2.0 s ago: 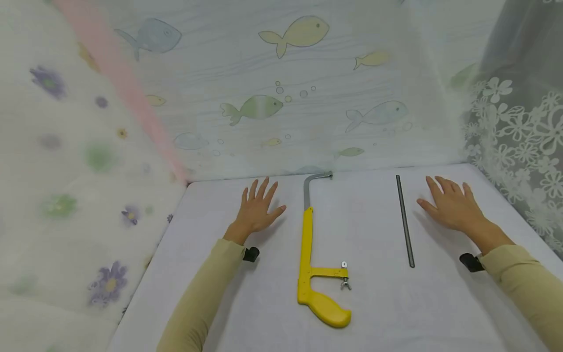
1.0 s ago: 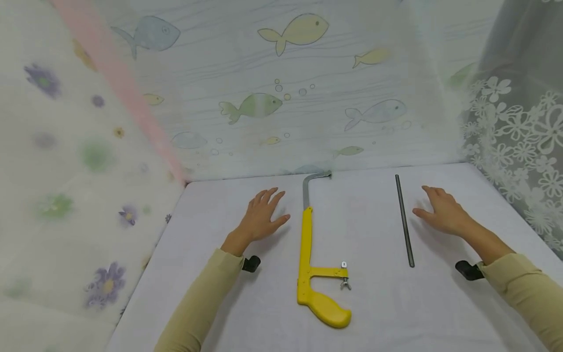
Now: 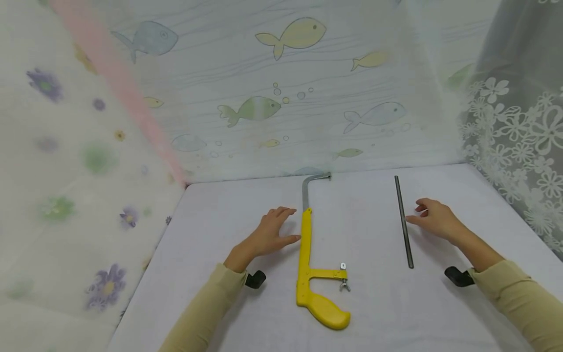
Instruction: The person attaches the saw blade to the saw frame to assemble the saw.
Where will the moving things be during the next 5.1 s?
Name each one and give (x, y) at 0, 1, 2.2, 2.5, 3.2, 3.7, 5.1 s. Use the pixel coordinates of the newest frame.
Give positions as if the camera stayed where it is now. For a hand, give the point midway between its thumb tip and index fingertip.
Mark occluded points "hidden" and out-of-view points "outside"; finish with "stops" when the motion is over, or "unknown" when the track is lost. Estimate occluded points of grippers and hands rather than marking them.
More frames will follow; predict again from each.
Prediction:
dark metal saw blade: (403, 222) (403, 222) (403, 222) (403, 221) (403, 221) (402, 221) (385, 219)
left hand: (296, 223) (309, 245) (328, 273) (329, 274) stops
right hand: (409, 210) (408, 221) (405, 228) (405, 228) (406, 227) (405, 227) (384, 226)

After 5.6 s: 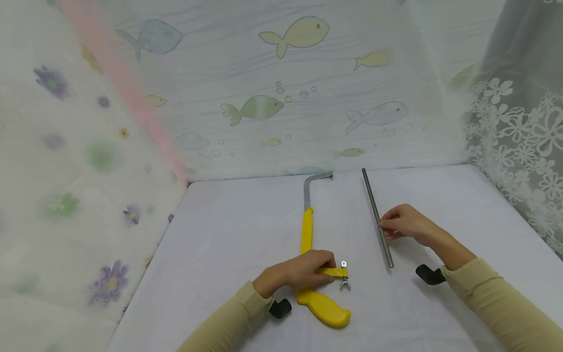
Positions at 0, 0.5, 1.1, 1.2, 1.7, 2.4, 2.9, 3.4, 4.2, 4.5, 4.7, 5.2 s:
dark metal saw blade: (377, 218) (373, 218) (367, 219) (367, 219) (362, 219) (356, 219) (353, 219) (351, 219) stops
right hand: (376, 225) (371, 225) (366, 225) (366, 225) (361, 224) (356, 225) (354, 225) (351, 224) stops

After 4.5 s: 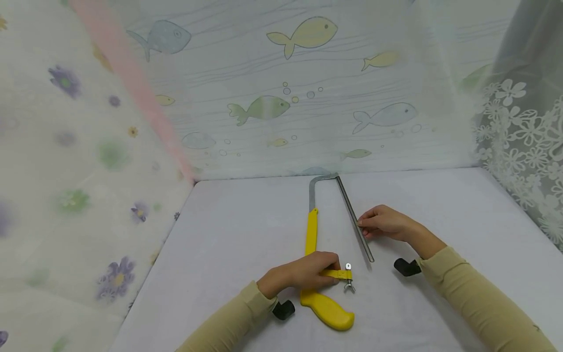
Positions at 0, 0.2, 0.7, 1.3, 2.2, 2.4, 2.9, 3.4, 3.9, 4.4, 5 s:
dark metal saw blade: (355, 218) (355, 218) (353, 219) (349, 220) (343, 221) stops
right hand: (355, 225) (355, 225) (352, 225) (348, 227) (343, 231) (343, 231) (344, 231) (343, 232) (343, 232) (346, 238) (352, 265)

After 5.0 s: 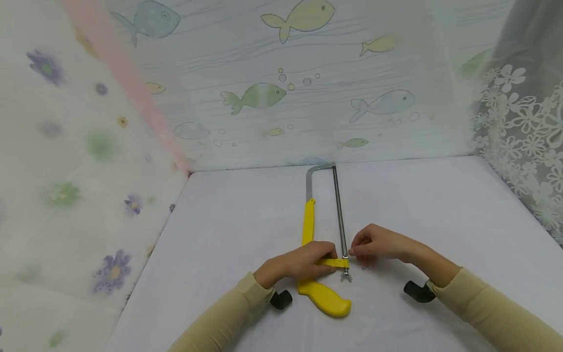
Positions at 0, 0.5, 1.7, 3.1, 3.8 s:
right hand: (349, 255) (352, 277) (347, 281) (350, 281) (344, 281)

